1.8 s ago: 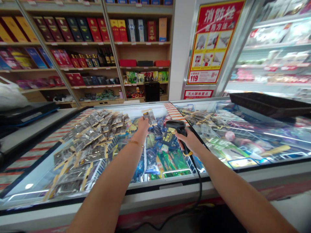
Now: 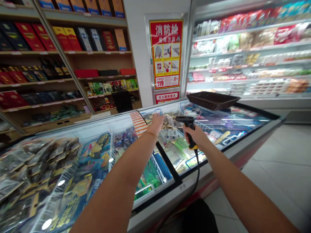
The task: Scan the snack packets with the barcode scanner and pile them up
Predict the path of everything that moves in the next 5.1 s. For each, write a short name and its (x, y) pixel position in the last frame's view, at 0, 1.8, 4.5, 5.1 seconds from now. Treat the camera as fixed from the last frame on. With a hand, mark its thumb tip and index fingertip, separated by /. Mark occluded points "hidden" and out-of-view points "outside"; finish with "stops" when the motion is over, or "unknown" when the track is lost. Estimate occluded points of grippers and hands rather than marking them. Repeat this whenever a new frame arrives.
black and yellow barcode scanner: (188, 125) (139, 143) (160, 129) (130, 146)
right hand: (180, 127)/(186, 128) (131, 150)/(140, 147) (154, 134)/(159, 134) (122, 154)/(131, 151)

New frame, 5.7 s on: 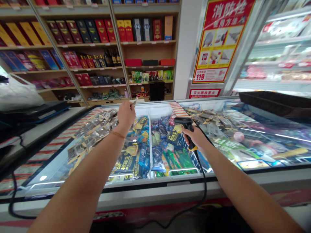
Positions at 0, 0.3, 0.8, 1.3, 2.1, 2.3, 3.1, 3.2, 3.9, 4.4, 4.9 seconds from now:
black and yellow barcode scanner: (186, 126) (187, 125) (185, 127) (181, 129) (185, 127) (205, 123) (225, 118) (215, 118) (183, 125) (183, 125) (186, 125)
clear snack packet: (132, 102) (164, 122) (160, 123) (157, 118) (156, 117) (170, 117) hidden hidden hidden hidden hidden
clear snack packet: hidden hidden hidden hidden hidden hidden hidden hidden hidden (115, 98) (161, 118)
left hand: (132, 107)/(133, 107) (164, 122)/(163, 124) (161, 125)/(156, 123) (157, 122)/(157, 119) (156, 121)/(153, 119) (171, 119)/(166, 116) (189, 110)/(187, 108) (178, 113)/(176, 109) (113, 114)/(107, 113) (114, 105)/(111, 102) (160, 121)/(160, 121)
right hand: (179, 129)/(184, 131) (180, 129)/(186, 131) (177, 131)/(183, 132) (175, 135)/(179, 135) (178, 132)/(183, 132) (198, 126)/(204, 128) (216, 120)/(222, 122) (206, 121)/(212, 122) (176, 129)/(182, 129) (176, 129)/(183, 130) (179, 129)/(183, 130)

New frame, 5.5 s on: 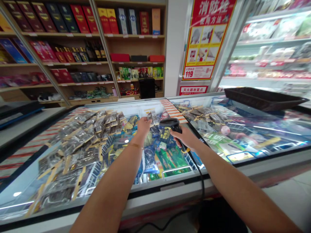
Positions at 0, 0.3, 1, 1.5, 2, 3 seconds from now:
black and yellow barcode scanner: (173, 127) (173, 127) (187, 120) (236, 112) (204, 114) (176, 123)
clear snack packet: (152, 118) (152, 118) (157, 116) (205, 107) hidden hidden
left hand: (151, 121)/(151, 120) (151, 121)/(151, 121) (156, 117)/(155, 118) (202, 103)/(200, 103) (167, 104)/(163, 103) (113, 108)/(111, 108)
right hand: (168, 133)/(173, 133) (168, 133)/(173, 133) (180, 124)/(185, 125) (226, 113)/(232, 115) (195, 116)/(201, 118) (169, 128)/(174, 128)

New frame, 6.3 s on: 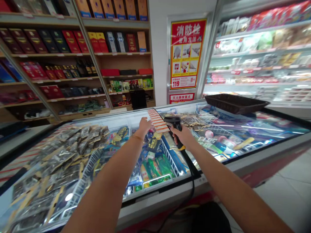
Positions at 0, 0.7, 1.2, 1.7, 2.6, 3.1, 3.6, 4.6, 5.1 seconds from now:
black and yellow barcode scanner: (175, 124) (151, 136) (151, 136) (148, 138) (152, 134) (196, 119) (178, 122) (151, 136) (147, 139)
clear snack packet: hidden hidden hidden (132, 130) (133, 130) (171, 116) hidden hidden hidden
clear snack packet: hidden hidden hidden hidden hidden hidden hidden (113, 126) (131, 132)
left hand: (153, 120)/(149, 118) (100, 135)/(88, 137) unknown
right hand: (168, 128)/(174, 129) (145, 141)/(150, 140) (145, 141)/(151, 140) (143, 144)/(149, 144) (147, 139)/(151, 139) (188, 122)/(193, 123) (171, 125)/(177, 126) (145, 142)/(150, 140) (142, 147)/(147, 145)

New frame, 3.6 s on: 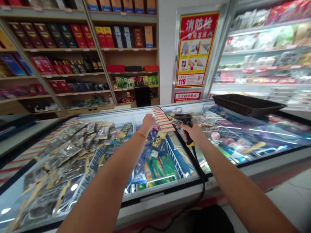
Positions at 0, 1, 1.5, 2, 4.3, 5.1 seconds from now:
black and yellow barcode scanner: (186, 122) (157, 135) (153, 138) (153, 139) (187, 121) (160, 134)
clear snack packet: hidden (118, 123) (136, 129) (136, 130) hidden hidden
left hand: (151, 114)/(149, 113) (119, 126)/(119, 126) (134, 132)/(135, 131) (134, 132)/(134, 131) unknown
right hand: (178, 125)/(184, 126) (151, 141)/(156, 140) (148, 146)/(153, 144) (148, 147)/(152, 146) (180, 125)/(185, 126) (154, 138)/(158, 139)

